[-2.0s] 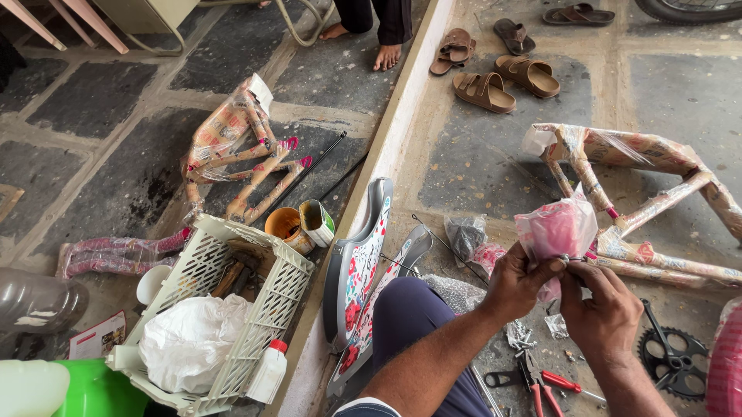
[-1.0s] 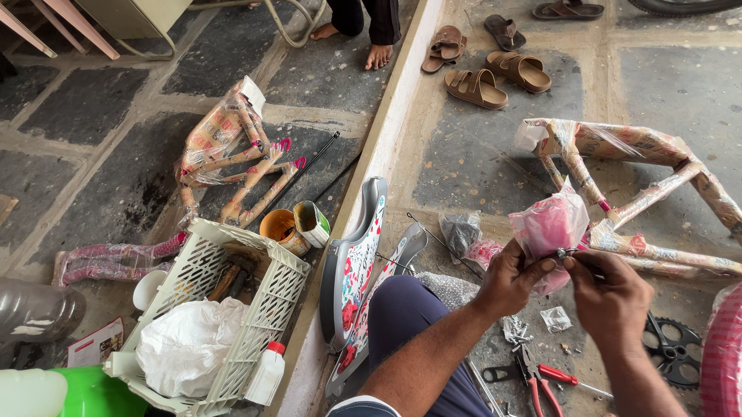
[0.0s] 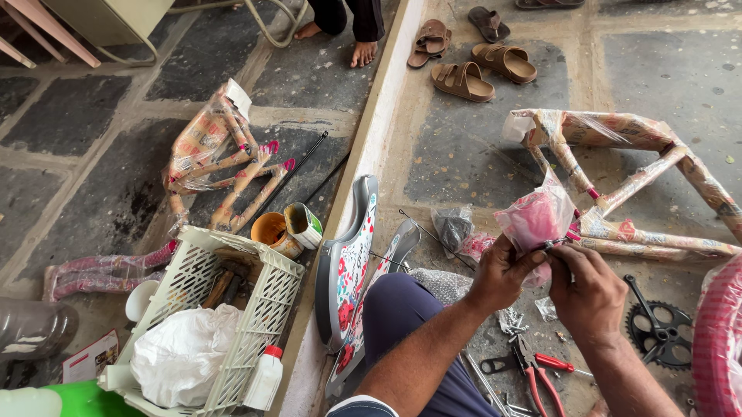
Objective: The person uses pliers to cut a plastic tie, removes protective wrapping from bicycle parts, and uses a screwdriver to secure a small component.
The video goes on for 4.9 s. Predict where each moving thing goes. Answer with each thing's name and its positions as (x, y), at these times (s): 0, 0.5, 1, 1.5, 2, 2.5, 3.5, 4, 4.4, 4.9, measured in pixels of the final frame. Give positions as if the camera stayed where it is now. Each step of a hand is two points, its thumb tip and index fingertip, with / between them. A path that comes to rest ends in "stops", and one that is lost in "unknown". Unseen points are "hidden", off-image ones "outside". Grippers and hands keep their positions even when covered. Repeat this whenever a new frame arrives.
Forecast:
pink plastic-wrapped mudguard with wire stay: (536, 220) (535, 220) (537, 218) (537, 220) (536, 221) (541, 222) (537, 220) (541, 222) (533, 220) (509, 219)
left hand: (541, 255)/(540, 243) (543, 254)/(542, 240) (541, 253)/(541, 237) (542, 253)/(541, 237) (541, 252)/(539, 232) (543, 255)/(545, 240) (540, 259)/(537, 241) (538, 258)/(539, 238) (547, 260)/(538, 241) (526, 252)/(522, 236)
right hand: (554, 253)/(556, 243) (549, 258)/(558, 244) (552, 256)/(556, 247) (552, 261)/(558, 256) (552, 264)/(561, 255) (551, 260)/(562, 266) (553, 263)/(562, 257) (568, 263)/(567, 254) (564, 261)/(562, 255) (574, 269)/(581, 264)

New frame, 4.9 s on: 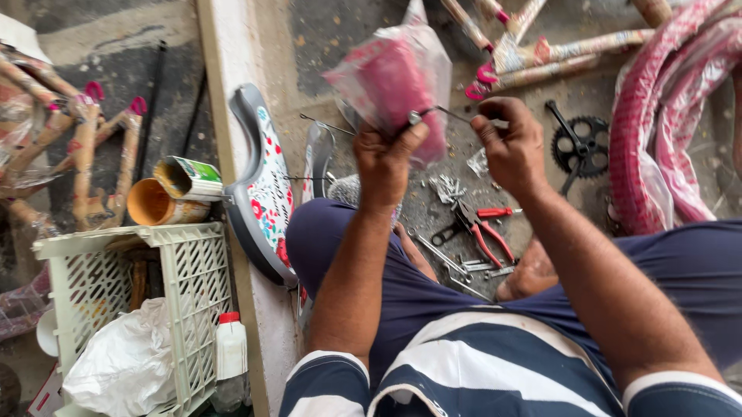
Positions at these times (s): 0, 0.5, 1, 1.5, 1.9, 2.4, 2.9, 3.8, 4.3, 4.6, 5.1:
pink plastic-wrapped mudguard with wire stay: (394, 88) (387, 84) (397, 86) (425, 100) (429, 101) (440, 109) (444, 109) (444, 115) stops
red-handled screwdriver: (503, 212) (496, 210) (496, 205) (534, 186) (529, 194) (528, 198) (536, 198) (535, 198) (532, 199) (533, 192) (527, 202)
left hand: (419, 127)/(410, 109) (418, 120)/(411, 109) (425, 125)/(414, 110) (451, 137)/(445, 126) (453, 140)/(446, 131) (463, 147)/(455, 135) (468, 151)/(463, 138) (467, 154)/(459, 138) stops
right hand: (478, 119)/(485, 109) (474, 215)/(493, 187) (487, 198)/(500, 203) (543, 210)/(543, 179) (540, 218)/(535, 184) (534, 217)/(538, 183) (543, 219)/(551, 185) (539, 229)/(546, 195) (541, 212)/(541, 184) (538, 222)/(543, 186) (537, 212)/(537, 190)

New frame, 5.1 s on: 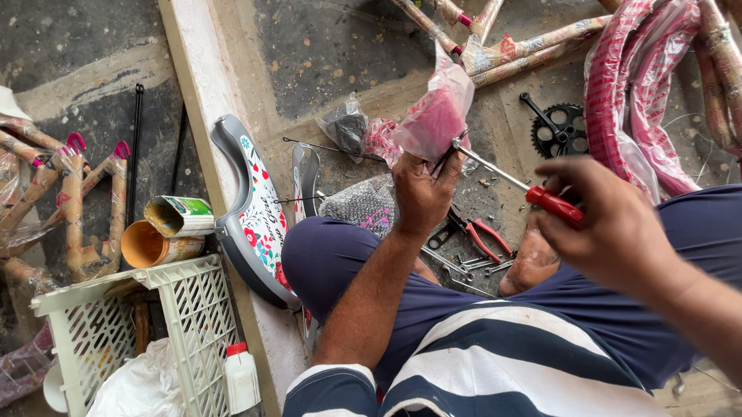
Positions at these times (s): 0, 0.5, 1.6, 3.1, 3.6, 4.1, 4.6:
pink plastic-wrapped mudguard with wire stay: (435, 119) (433, 116) (453, 125) (458, 132) (467, 126) stops
red-handled screwdriver: (531, 192) (528, 190) (538, 195) (545, 206) (548, 201) stops
left hand: (461, 150)/(450, 137) (459, 150)/(449, 136) (479, 151)/(468, 139) (484, 153)/(473, 141) (490, 149)/(479, 137) (490, 151)/(479, 143) (486, 152)/(478, 146)
right hand: (542, 202)/(539, 180) (536, 209)/(539, 176) (552, 219)/(539, 195) (558, 217)/(558, 197) (559, 219)/(563, 185) (555, 212)/(552, 189) (562, 221)/(559, 188)

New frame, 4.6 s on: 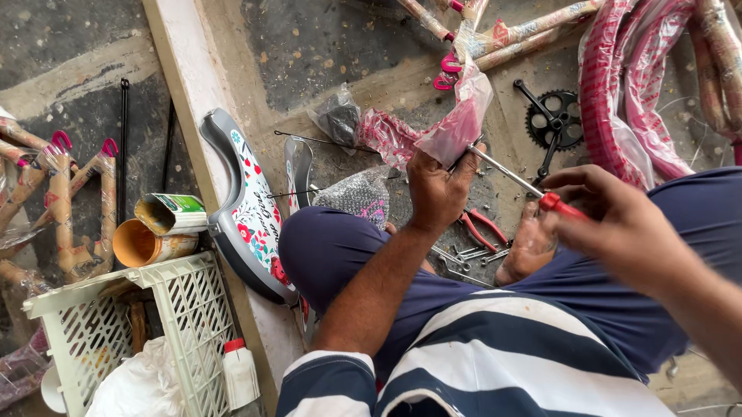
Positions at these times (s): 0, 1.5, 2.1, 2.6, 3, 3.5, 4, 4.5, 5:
pink plastic-wrapped mudguard with wire stay: (457, 126) (409, 151) (442, 148) (434, 144) (409, 104) (380, 116) (403, 135) (401, 136) (418, 148)
red-handled screwdriver: (544, 198) (504, 180) (529, 175) (521, 176) (488, 161) (551, 207) (574, 284) (597, 366) (500, 213)
left hand: (479, 150)/(471, 144) (490, 254)/(494, 225) (399, 174)/(413, 110) (417, 189)/(417, 144) (443, 160)/(381, 131) (409, 137)/(396, 115) (429, 164)/(418, 149) (429, 158)/(424, 147) (443, 165)/(426, 156)
right hand: (555, 217)/(551, 184) (459, 220)/(505, 164) (492, 205)/(529, 158) (480, 206)/(519, 161) (436, 181)/(483, 145) (595, 176)/(606, 157) (646, 187)/(686, 142) (553, 234)/(568, 176) (511, 241)/(502, 209)

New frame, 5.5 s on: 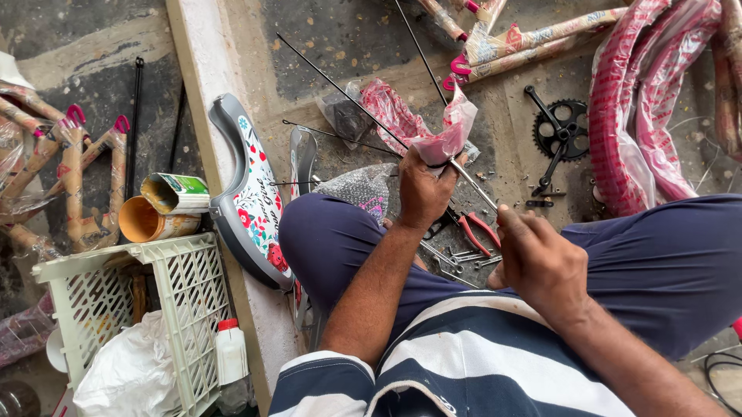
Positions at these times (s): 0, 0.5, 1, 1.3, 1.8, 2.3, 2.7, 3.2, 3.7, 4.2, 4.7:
pink plastic-wrapped mudguard with wire stay: (441, 141) (449, 143) (452, 142) (457, 145) (456, 139) (456, 146) (457, 144) (458, 141) (458, 134) (447, 127) (450, 110)
red-handled screwdriver: (499, 211) (502, 213) (508, 219) (516, 214) (513, 210) (516, 218) (514, 217) (513, 217) (517, 208) (483, 134) (470, 121)
left hand: (466, 157)/(450, 149) (472, 158)/(450, 151) (476, 160)/(457, 152) (480, 160)/(458, 153) (479, 156)/(456, 150) (478, 157)/(452, 149) (474, 158)/(454, 153) (476, 155)/(455, 149) (479, 154)/(458, 140) (461, 151)/(437, 122) (457, 146)/(409, 121)
right hand: (502, 235)/(503, 205) (493, 244)/(509, 212) (513, 235)/(520, 207) (515, 238)/(528, 210) (516, 231)/(523, 203) (529, 214)/(515, 205) (524, 215)/(512, 207) (520, 221)/(512, 203) (524, 216)/(515, 201) (461, 162)/(478, 132) (450, 148)/(464, 117)

